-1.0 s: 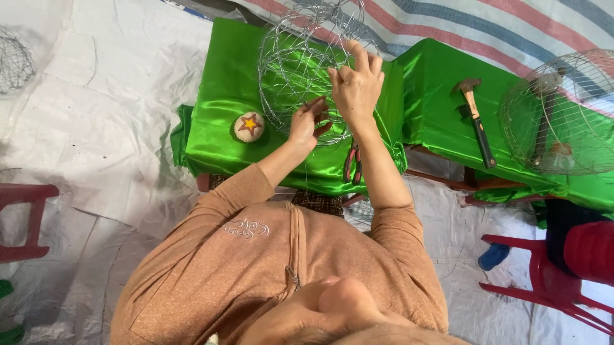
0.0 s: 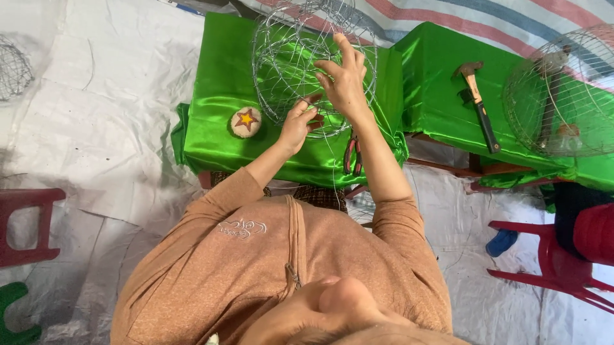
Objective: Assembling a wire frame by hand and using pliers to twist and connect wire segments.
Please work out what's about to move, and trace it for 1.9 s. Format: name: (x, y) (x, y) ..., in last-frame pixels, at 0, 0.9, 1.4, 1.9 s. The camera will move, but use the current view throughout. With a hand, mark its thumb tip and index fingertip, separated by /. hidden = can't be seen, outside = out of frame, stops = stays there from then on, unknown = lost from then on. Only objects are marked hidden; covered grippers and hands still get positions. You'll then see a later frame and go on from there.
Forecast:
long thin wire strand: (326, 142) (324, 127) (324, 122) (331, 114)
left hand: (316, 107)/(320, 93) (314, 111)/(320, 116) (316, 110)/(318, 116) (314, 94)/(314, 94)
right hand: (318, 73)/(315, 63) (329, 137)/(324, 138) (338, 137)/(329, 131) (343, 138)/(338, 130)

